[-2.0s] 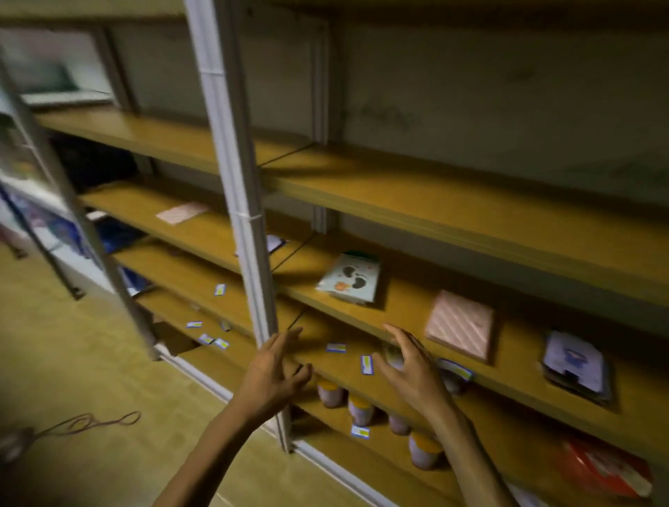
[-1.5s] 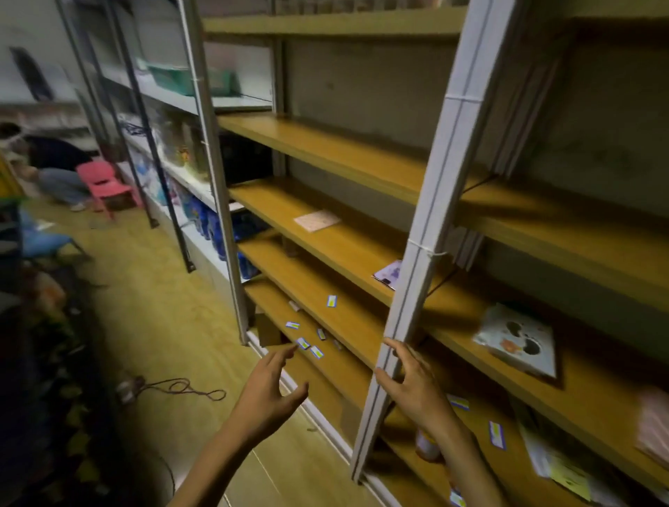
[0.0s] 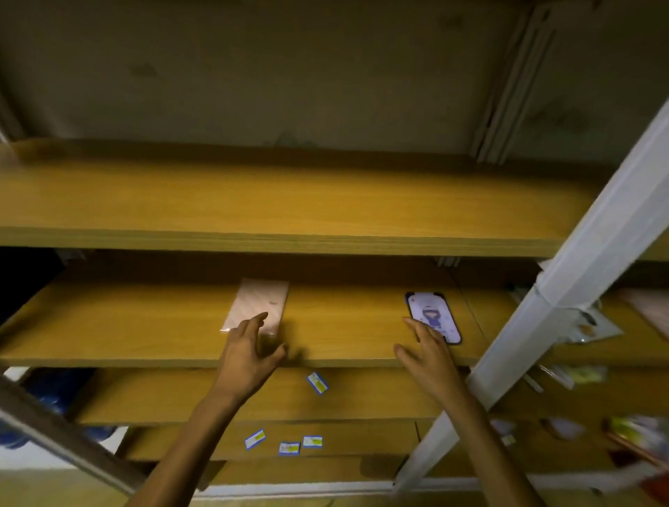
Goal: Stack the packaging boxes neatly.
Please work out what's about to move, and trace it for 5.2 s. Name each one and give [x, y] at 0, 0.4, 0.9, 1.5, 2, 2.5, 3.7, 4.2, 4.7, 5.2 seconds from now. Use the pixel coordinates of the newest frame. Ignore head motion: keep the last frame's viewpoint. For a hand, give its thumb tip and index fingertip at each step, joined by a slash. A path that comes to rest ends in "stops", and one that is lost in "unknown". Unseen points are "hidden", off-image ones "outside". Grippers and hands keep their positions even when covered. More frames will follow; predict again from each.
pink quilted package: [257, 305] [263, 308] [280, 314] [292, 323] [324, 333] [464, 420] outside outside outside outside
purple cartoon girl package: [433, 317] [430, 317] [418, 319] [419, 325] [440, 343] [633, 483] outside outside outside outside
left hand: [284, 345]/[265, 313] [282, 336]/[267, 321] [299, 337]/[253, 312] [294, 347]/[263, 313] [316, 358]/[303, 318] [450, 456]/[447, 393] outside outside outside outside
right hand: [395, 346]/[405, 318] [413, 341]/[428, 323] [408, 338]/[446, 318] [419, 339]/[437, 319] [448, 357]/[463, 340] outside outside outside outside outside

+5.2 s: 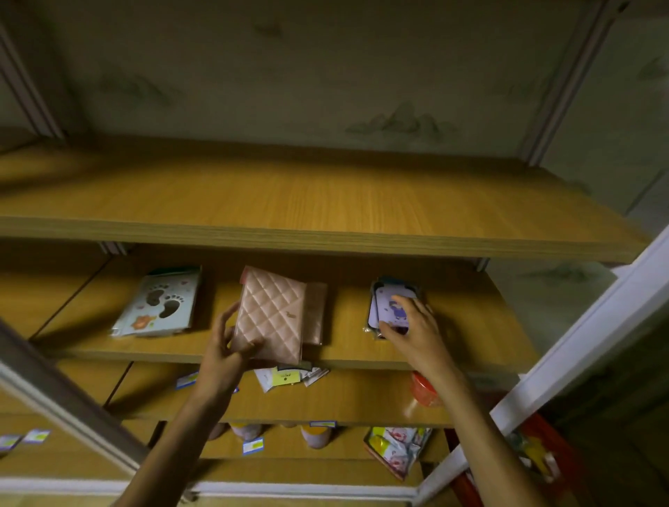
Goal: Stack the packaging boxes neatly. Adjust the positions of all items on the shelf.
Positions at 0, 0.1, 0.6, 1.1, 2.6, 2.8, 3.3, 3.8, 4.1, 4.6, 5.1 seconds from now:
pink quilted package: [270, 316] [265, 314] [279, 300] [281, 306] [286, 306] stops
purple cartoon girl package: [396, 307] [397, 309] [391, 304] [388, 306] [405, 313] [406, 313] [407, 318] [404, 319] [412, 311] stops
stack of purple cartoon packages: [378, 313] [378, 313] [378, 313] [378, 313] [399, 316] [403, 311] [403, 314] [398, 307] [410, 293] stops
left hand: [263, 340]/[245, 302] [258, 338]/[238, 301] [270, 315]/[255, 284] [285, 324]/[277, 283] [414, 328]/[387, 304] [416, 338]/[387, 307] [419, 342]/[384, 304] [416, 342]/[395, 305] [420, 330]/[399, 287] [415, 330]/[394, 286] [414, 332]/[385, 289]
right hand: [380, 321]/[393, 295] [371, 323]/[384, 294] [352, 314]/[361, 291] [356, 325]/[366, 302] [413, 322]/[418, 303] [413, 331]/[421, 301] [410, 338]/[424, 306] [410, 338]/[423, 303] [413, 326]/[438, 303] [414, 324]/[428, 309] [409, 323]/[427, 306]

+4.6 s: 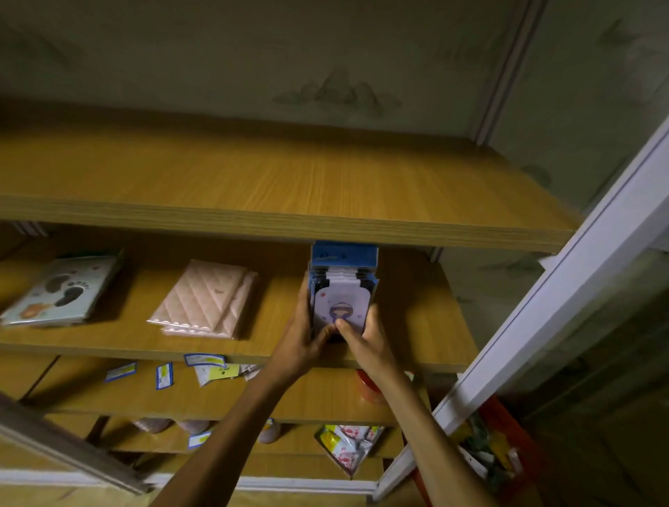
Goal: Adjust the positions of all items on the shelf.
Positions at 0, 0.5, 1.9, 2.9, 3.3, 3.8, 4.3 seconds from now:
pink quilted package: [200, 296] [200, 296] [200, 296] [200, 296] [196, 295] [214, 296] [213, 298]
stack of purple cartoon packages: [344, 286] [343, 286] [341, 306] stops
left hand: [336, 325]/[316, 276] [336, 327]/[309, 279] [339, 306]/[329, 293] [219, 301]/[200, 271] [177, 313]/[155, 279] [203, 325]/[192, 293] [202, 341]/[186, 295]
right hand: [332, 318]/[361, 302] [328, 317]/[359, 298] [351, 303]/[369, 290] [254, 302]/[274, 271] [209, 310]/[253, 289] [197, 316]/[252, 300] [208, 333]/[246, 292]

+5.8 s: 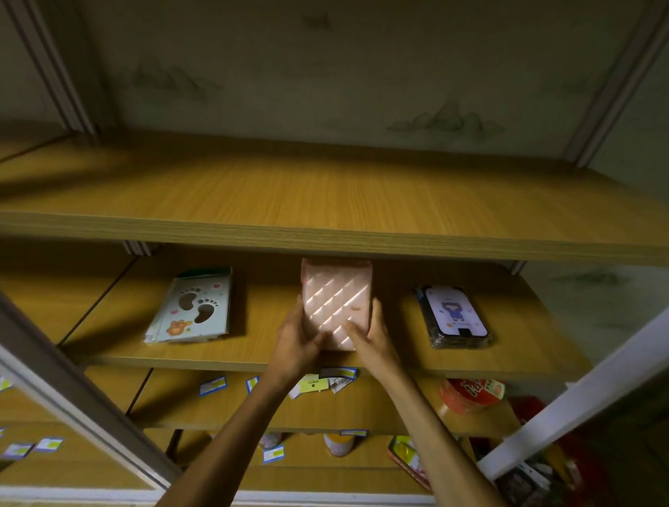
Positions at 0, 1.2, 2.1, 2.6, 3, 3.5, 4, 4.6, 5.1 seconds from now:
stack of footprint-print packages: [193, 306] [193, 306] [195, 303] [206, 303] [200, 299] [210, 292] [210, 291] [211, 296] [211, 297]
left hand: [329, 334]/[317, 299] [232, 332]/[212, 300] [179, 329]/[165, 319] [191, 337]/[178, 299] [187, 335]/[177, 294] [190, 326]/[174, 277] [186, 325]/[179, 281] [191, 314]/[189, 300] [194, 311]/[188, 314]
right hand: [345, 318]/[372, 299] [285, 323]/[297, 301] [180, 315]/[233, 298] [187, 327]/[230, 307] [180, 324]/[235, 293] [190, 315]/[246, 300] [199, 311]/[243, 298] [201, 305]/[240, 288] [202, 309]/[242, 292]

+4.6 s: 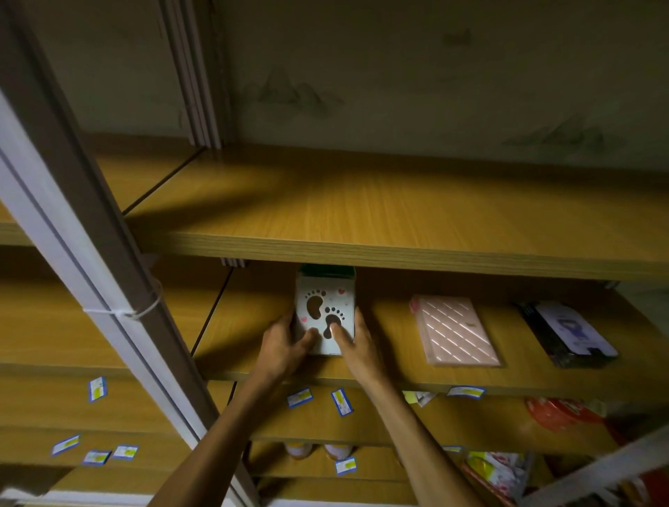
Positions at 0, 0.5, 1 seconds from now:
left hand: [317, 330]/[308, 315] [314, 326]/[306, 329] [315, 328]/[295, 307]

